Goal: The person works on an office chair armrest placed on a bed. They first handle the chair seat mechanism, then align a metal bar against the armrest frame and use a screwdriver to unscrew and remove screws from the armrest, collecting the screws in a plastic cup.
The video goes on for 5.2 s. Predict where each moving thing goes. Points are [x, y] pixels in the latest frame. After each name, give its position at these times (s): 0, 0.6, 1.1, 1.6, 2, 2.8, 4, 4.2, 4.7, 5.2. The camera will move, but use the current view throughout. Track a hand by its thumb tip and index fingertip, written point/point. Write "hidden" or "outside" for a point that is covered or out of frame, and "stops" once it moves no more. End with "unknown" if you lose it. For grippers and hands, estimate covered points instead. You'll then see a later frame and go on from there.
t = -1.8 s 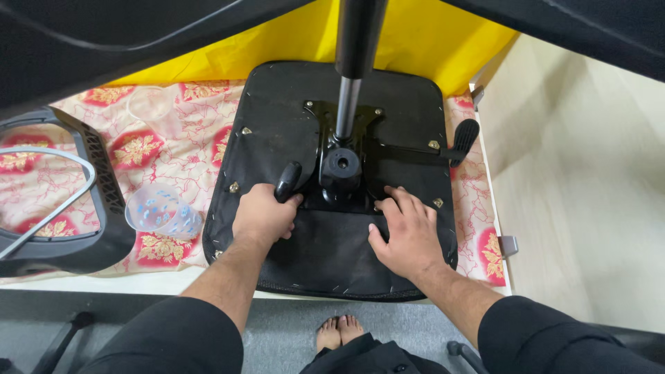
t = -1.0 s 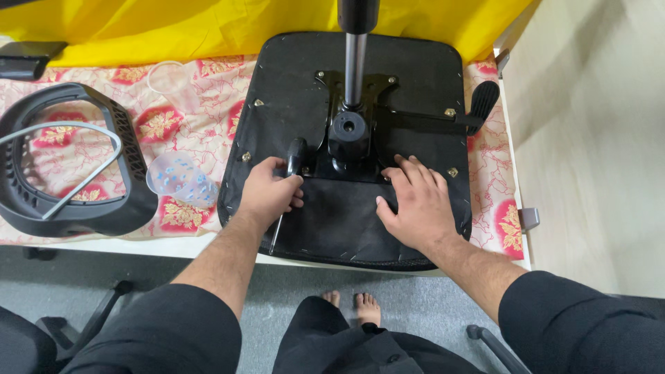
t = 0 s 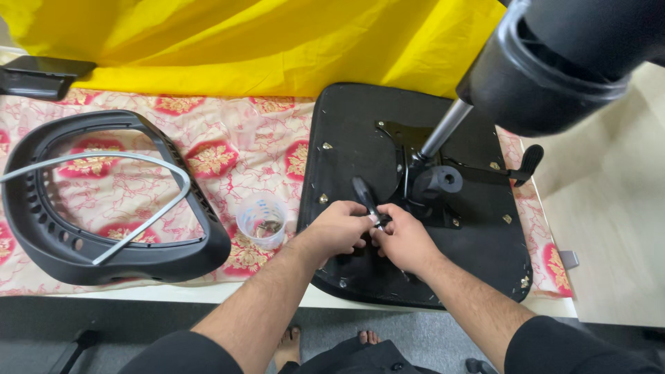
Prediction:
black-handled screwdriver: [375, 216] [380, 212] [378, 216] [356, 202] [341, 186] stops
curved silver bar: [161, 163] [151, 160] [174, 156] [187, 132] [189, 140] [200, 130] [169, 121] [85, 113] outside outside
left hand: [373, 219]/[369, 216] [209, 208]/[170, 186] [208, 208]/[199, 197] [207, 211]/[204, 198] [217, 201]/[214, 192] [138, 248]/[120, 230] [88, 174]/[94, 181] [64, 182]/[75, 198] [59, 213]/[74, 206] [51, 197]/[44, 189]
right hand: [370, 231]/[373, 211] [375, 223]/[386, 210] [372, 228]/[383, 211] [365, 218]/[367, 197] [319, 188]/[326, 173] [241, 167]/[240, 155] [213, 137]/[223, 122] [179, 155]/[199, 141] [76, 239]/[76, 217] [148, 248]/[133, 238]

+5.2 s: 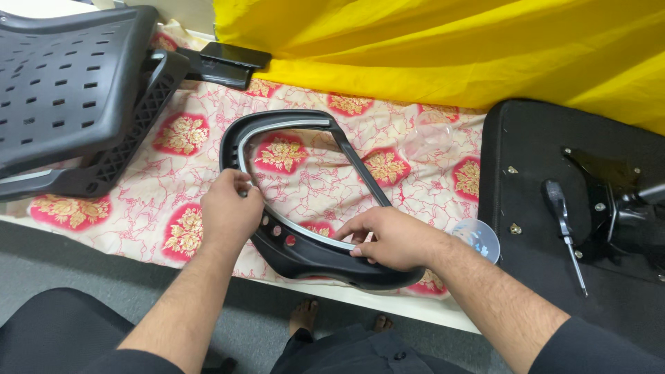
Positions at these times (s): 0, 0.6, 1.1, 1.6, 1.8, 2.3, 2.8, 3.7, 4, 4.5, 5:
curved silver bar: [244, 171] [260, 204] [253, 199] [258, 203] [258, 204] [243, 157] [254, 193] [246, 161] [248, 161] [248, 161] [259, 194]
left hand: [254, 188]/[245, 178] [266, 181]/[265, 135] [274, 175]/[280, 123] [281, 187]/[283, 128] [293, 186]/[297, 128] [297, 174]/[307, 120] [255, 168]/[254, 143] [304, 176]/[304, 115] [309, 179]/[326, 122] [313, 152]/[331, 120] [328, 128]/[333, 123]
right hand: [355, 256]/[334, 241] [350, 270]/[338, 252] [350, 270]/[337, 259] [348, 271]/[345, 263] [343, 278]/[341, 270] [363, 263]/[354, 252] [367, 256]/[357, 254] [363, 258]/[358, 251] [362, 263]/[355, 254] stops

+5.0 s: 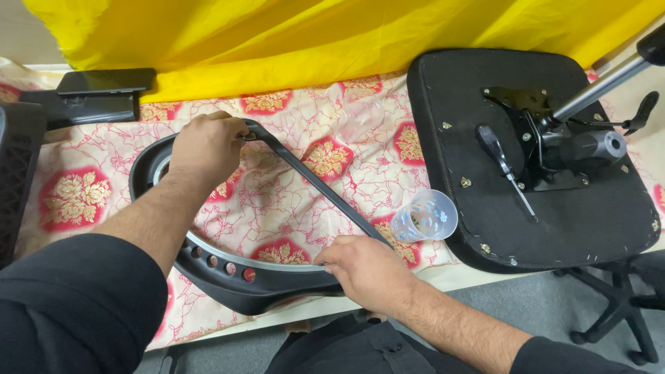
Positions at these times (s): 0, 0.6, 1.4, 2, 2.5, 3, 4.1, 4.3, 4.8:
curved silver bar: [191, 237] [163, 197] [178, 225] [183, 228] [192, 237] [166, 188] [174, 205] [167, 189] [177, 202]
left hand: [246, 137]/[249, 128] [250, 146]/[249, 143] [244, 147]/[244, 140] [252, 142]/[248, 131] [254, 145]/[252, 141] [250, 145]/[251, 142] [249, 194]/[248, 129] [234, 213]/[202, 167] [216, 227]/[193, 196]
right hand: [330, 271]/[321, 265] [329, 274]/[319, 269] [328, 274]/[318, 268] [329, 274]/[318, 270] [328, 273]/[317, 271] [330, 290]/[317, 272] [349, 298]/[348, 270] [364, 302]/[347, 265] [363, 279]/[344, 259]

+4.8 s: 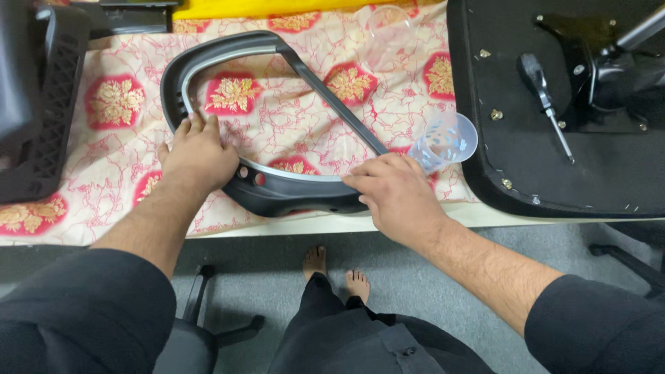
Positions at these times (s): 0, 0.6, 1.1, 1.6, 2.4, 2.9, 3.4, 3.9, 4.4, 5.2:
black armrest frame with round holes: [270, 125] [275, 125] [274, 126] [272, 126] [263, 86] [196, 123] [245, 124] [257, 115] [277, 131] [246, 112]
curved silver bar: [190, 108] [197, 117] [194, 112] [190, 87] [301, 75] hidden hidden hidden hidden hidden
clear plastic cup with blue pattern: [444, 143] [444, 143] [444, 143] [444, 143] [444, 143] [444, 143] [444, 143] [444, 143] [444, 143] [421, 108]
left hand: [230, 145]/[211, 115] [232, 137]/[209, 119] [239, 158]/[217, 144] [234, 164]/[245, 159] [226, 96]/[240, 104] [197, 45]/[211, 90] [231, 75]/[229, 44] [216, 114]/[219, 53] [217, 106]/[213, 67] [300, 127]/[311, 92]
right hand: [365, 203]/[348, 181] [381, 206]/[385, 166] [379, 192]/[385, 167] [390, 199]/[394, 174] [388, 165]/[439, 129] [331, 121]/[339, 118] [352, 156]/[358, 151] [358, 150]/[354, 152] [401, 189]/[403, 195] [416, 149]/[437, 118]

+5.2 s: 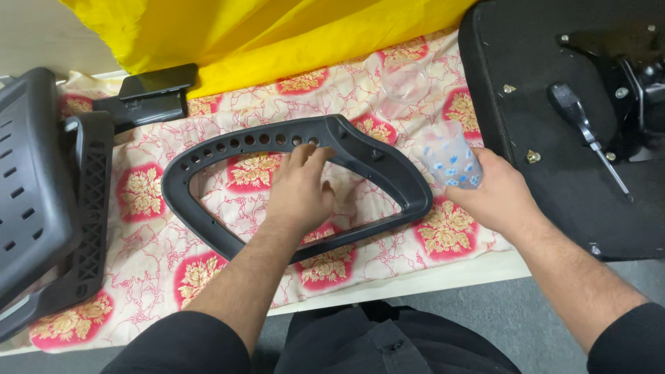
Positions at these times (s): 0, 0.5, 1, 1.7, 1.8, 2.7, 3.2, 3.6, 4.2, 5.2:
black-handled screwdriver: [590, 138] [590, 138] [590, 138] [590, 138] [590, 138] [590, 138] [586, 125] [584, 116] [473, 172] [410, 177]
clear plastic cup with blue pattern: [452, 158] [451, 149] [453, 143] [462, 108] stops
left hand: [325, 186]/[332, 149] [374, 160]/[371, 148] [389, 156]/[383, 155] [377, 158]/[379, 154] [361, 164]/[368, 150] [384, 166]/[389, 143] [402, 157]/[402, 154] [325, 184]/[335, 176] [342, 181]/[344, 173] [356, 180]/[360, 178]
right hand: [449, 192]/[466, 153] [455, 176]/[466, 146] [471, 160]/[478, 134] [431, 142]/[463, 111] [440, 149]/[464, 126] [411, 153]/[410, 155] [508, 106]/[505, 100] [545, 121]/[567, 77] [491, 155]/[501, 124] [420, 182]/[436, 144]

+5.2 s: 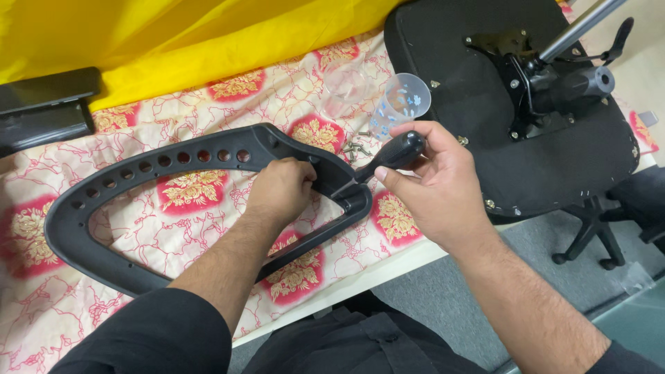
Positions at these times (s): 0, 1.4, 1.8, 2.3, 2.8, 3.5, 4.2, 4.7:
black-handled screwdriver: [371, 171] [353, 169] [350, 166] [354, 175] [342, 180] [337, 167] [325, 157] [328, 161]
left hand: [307, 182]/[311, 180] [303, 186]/[305, 181] [303, 185]/[304, 180] [299, 186]/[301, 177] [290, 204]/[287, 168] [285, 210]/[289, 170] [300, 172]/[307, 174] [274, 165]/[284, 174]
right hand: [381, 175]/[391, 137] [356, 179]/[364, 147] [354, 177]/[360, 145] [357, 188]/[364, 157] [345, 183]/[357, 168] [338, 164]/[356, 148] [330, 158]/[339, 137] [336, 177]/[323, 154]

